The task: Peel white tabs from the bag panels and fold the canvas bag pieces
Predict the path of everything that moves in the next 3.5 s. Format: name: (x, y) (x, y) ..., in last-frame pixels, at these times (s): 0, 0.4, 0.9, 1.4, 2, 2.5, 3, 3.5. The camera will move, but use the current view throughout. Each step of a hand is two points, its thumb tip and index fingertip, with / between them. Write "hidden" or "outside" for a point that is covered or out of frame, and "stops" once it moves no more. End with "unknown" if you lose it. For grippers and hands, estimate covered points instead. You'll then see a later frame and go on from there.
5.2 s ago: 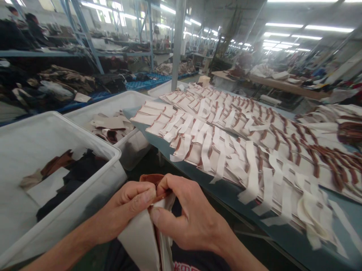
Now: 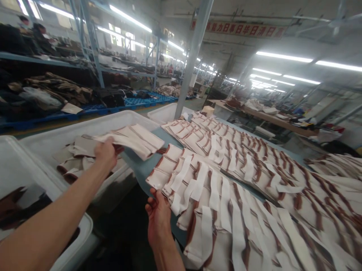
bunch of cream canvas panels with brown trim: (133, 140) (49, 187) hidden hidden hidden hidden hidden hidden
left hand: (117, 134)/(119, 136) (62, 173)/(61, 189) unknown
right hand: (157, 189)/(158, 190) (121, 246)/(144, 213) unknown

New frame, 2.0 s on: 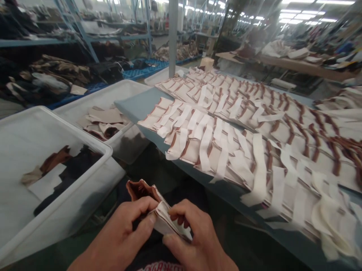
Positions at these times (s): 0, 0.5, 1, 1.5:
bunch of cream canvas panels with brown trim: (158, 213) (171, 229) (161, 236) (150, 220)
left hand: (159, 211)/(168, 220) (166, 224)/(171, 238) (162, 226)/(159, 235) (150, 211)/(153, 228)
right hand: (166, 230)/(169, 222) (165, 226)/(176, 226) (162, 220)/(166, 225) (156, 217)/(159, 217)

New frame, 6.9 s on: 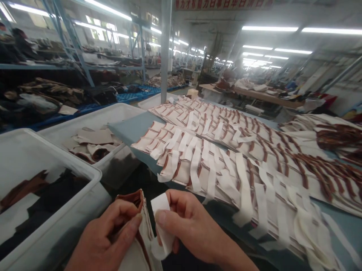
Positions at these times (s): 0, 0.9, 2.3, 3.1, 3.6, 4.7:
bunch of cream canvas panels with brown trim: (139, 237) (147, 270) (146, 268) outside outside outside
white tab strip: (162, 222) (165, 239) (155, 216) (153, 270) outside (131, 254)
left hand: (146, 215)/(141, 219) (160, 224)/(147, 249) (139, 224)/(146, 238) (130, 232)/(120, 267) (127, 235)/outside (130, 237)/outside
right hand: (145, 213)/(155, 219) (153, 223)/(161, 232) (153, 211)/(151, 222) (151, 255)/outside (132, 262)/outside (133, 249)/(136, 263)

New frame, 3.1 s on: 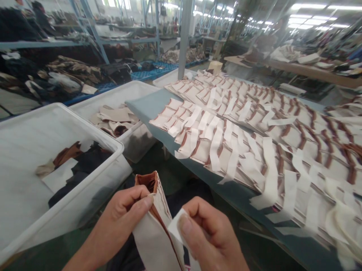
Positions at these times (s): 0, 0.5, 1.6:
bunch of cream canvas panels with brown trim: (156, 230) (153, 238) (149, 229)
white tab strip: (179, 228) (159, 225) (156, 212)
left hand: (155, 194)/(147, 220) (154, 196)/(154, 228) (156, 198)/(149, 226)
right hand: (177, 216)/(180, 233) (159, 218)/(161, 231) (158, 209)/(161, 219)

